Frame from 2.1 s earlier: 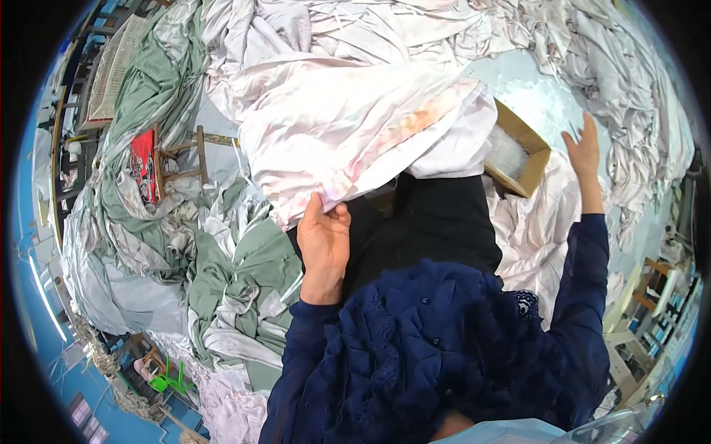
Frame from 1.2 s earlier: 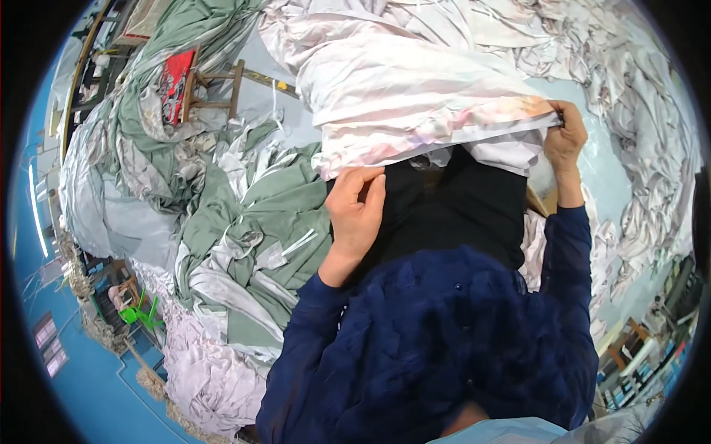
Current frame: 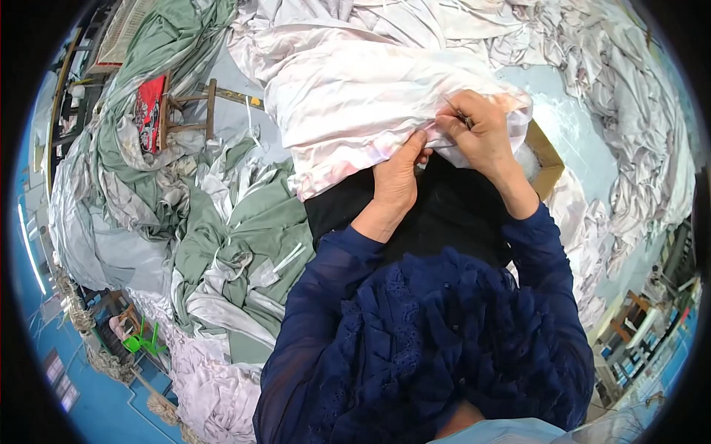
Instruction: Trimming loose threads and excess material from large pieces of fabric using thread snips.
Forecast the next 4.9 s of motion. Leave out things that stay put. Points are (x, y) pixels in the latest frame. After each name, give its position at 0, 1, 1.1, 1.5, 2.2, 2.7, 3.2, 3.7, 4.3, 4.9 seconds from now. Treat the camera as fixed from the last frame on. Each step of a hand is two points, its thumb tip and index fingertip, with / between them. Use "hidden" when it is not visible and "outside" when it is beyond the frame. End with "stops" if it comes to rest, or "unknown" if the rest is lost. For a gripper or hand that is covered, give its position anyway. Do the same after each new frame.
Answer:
black thread snips: (459, 115) (452, 101) (457, 104) (509, 104) (529, 107) (466, 105) (477, 116) (453, 113) (464, 117) (466, 125)
left hand: (419, 134)/(417, 128) (417, 132)/(416, 129) (415, 133)/(414, 129) (416, 133)/(415, 131) (417, 136)/(416, 133) (416, 138)/(411, 127) (435, 124)/(423, 111) (437, 136)/(431, 120) (439, 135)/(436, 122) (420, 119)/(420, 112)
right hand: (445, 120)/(448, 115) (435, 119)/(443, 114) (442, 117)/(451, 115) (487, 98)/(490, 101) (504, 101)/(502, 98) (448, 115)/(454, 119) (453, 116)/(454, 105) (434, 131)/(437, 109) (447, 125)/(452, 125) (453, 128)/(458, 122)

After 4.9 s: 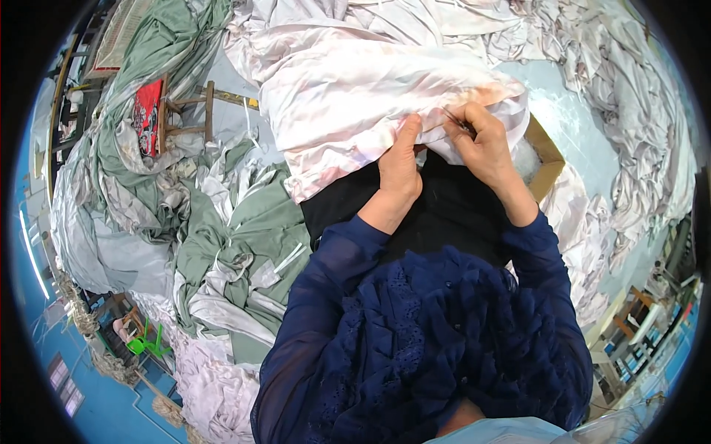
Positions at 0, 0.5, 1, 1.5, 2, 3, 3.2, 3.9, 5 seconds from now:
white and pink floral fabric: (369, 95) (370, 93) (371, 94) (371, 95) (372, 97) (350, 107) (356, 105) (354, 107) (352, 119)
black thread snips: (461, 123) (455, 119) (445, 118) (442, 119) (445, 117) (481, 127) (467, 130) (474, 124) (462, 154)
left hand: (414, 118)/(414, 111) (424, 126)/(419, 111) (425, 129)/(420, 114) (425, 129)/(421, 115) (426, 130)/(420, 114) (301, 199)/(288, 181) (286, 188)/(282, 178) (271, 207)/(274, 206) (375, 168)/(379, 162)
right hand: (448, 126)/(453, 120) (451, 126)/(448, 107) (447, 123)/(446, 109) (444, 123)/(441, 109) (444, 123)/(442, 111) (473, 132)/(473, 93) (464, 129)/(463, 92) (478, 124)/(464, 110) (445, 151)/(440, 138)

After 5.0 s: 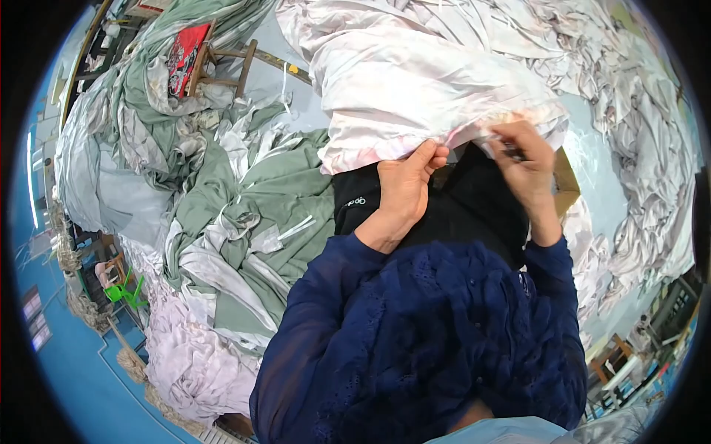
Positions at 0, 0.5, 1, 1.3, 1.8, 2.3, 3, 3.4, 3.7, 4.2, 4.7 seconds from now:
white and pink floral fabric: (417, 91) (418, 92) (415, 92) (417, 92) (417, 93) (421, 95) (420, 92) (419, 93) (420, 93) (422, 93) (430, 96)
black thread snips: (510, 149) (450, 153) (486, 131) (458, 144) (493, 134) (464, 147) (457, 147) (465, 143) (456, 144) (511, 138) (498, 153)
left hand: (427, 142)/(431, 138) (434, 150)/(441, 146) (433, 145)/(441, 144) (433, 145)/(442, 144) (439, 150)/(444, 151) (438, 151)/(442, 152) (438, 153)/(442, 154) (437, 151)/(439, 153) (434, 152)/(437, 153) (424, 153)/(425, 153) (422, 154)/(423, 152)
right hand: (495, 143)/(494, 129) (446, 156)/(446, 140) (468, 131)/(474, 122) (450, 146)/(450, 137) (471, 133)/(473, 135) (463, 154)/(458, 137) (459, 151)/(454, 139) (463, 148)/(460, 138) (458, 150)/(453, 138) (492, 138)/(499, 121) (505, 151)/(500, 138)

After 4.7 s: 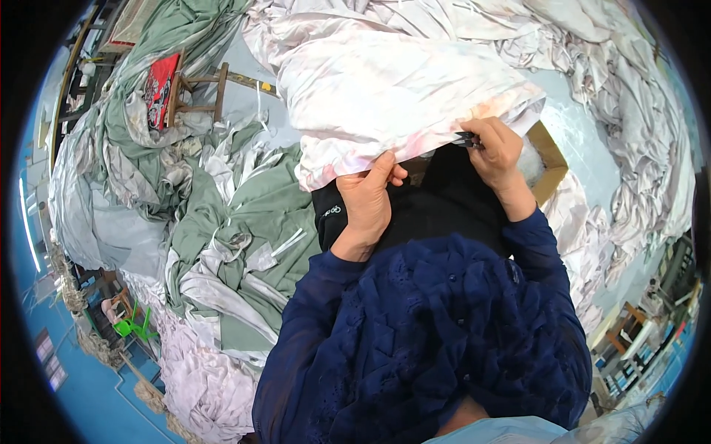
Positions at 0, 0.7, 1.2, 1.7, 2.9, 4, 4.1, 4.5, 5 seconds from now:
white and pink floral fabric: (389, 94) (402, 91) (396, 93) (379, 94) (369, 87) (367, 77) (365, 76) (364, 72) (364, 82)
black thread snips: (468, 140) (473, 151) (476, 152) (491, 144) (548, 98) (330, 142) (336, 137) (345, 101) (398, 100)
left hand: (388, 154)/(388, 152) (406, 147)/(415, 146) (418, 141)/(417, 135) (378, 141)/(387, 139) (260, 163)/(268, 149) (296, 162)/(302, 147) (298, 161)/(304, 147) (308, 156)/(308, 143) (306, 155)/(305, 142)
right hand: (475, 137)/(467, 124) (482, 146)/(475, 133) (483, 149)/(477, 135) (497, 141)/(489, 126) (542, 95)/(543, 84) (333, 147)/(322, 135) (341, 139)/(334, 132) (335, 115)/(338, 118) (405, 104)/(394, 98)

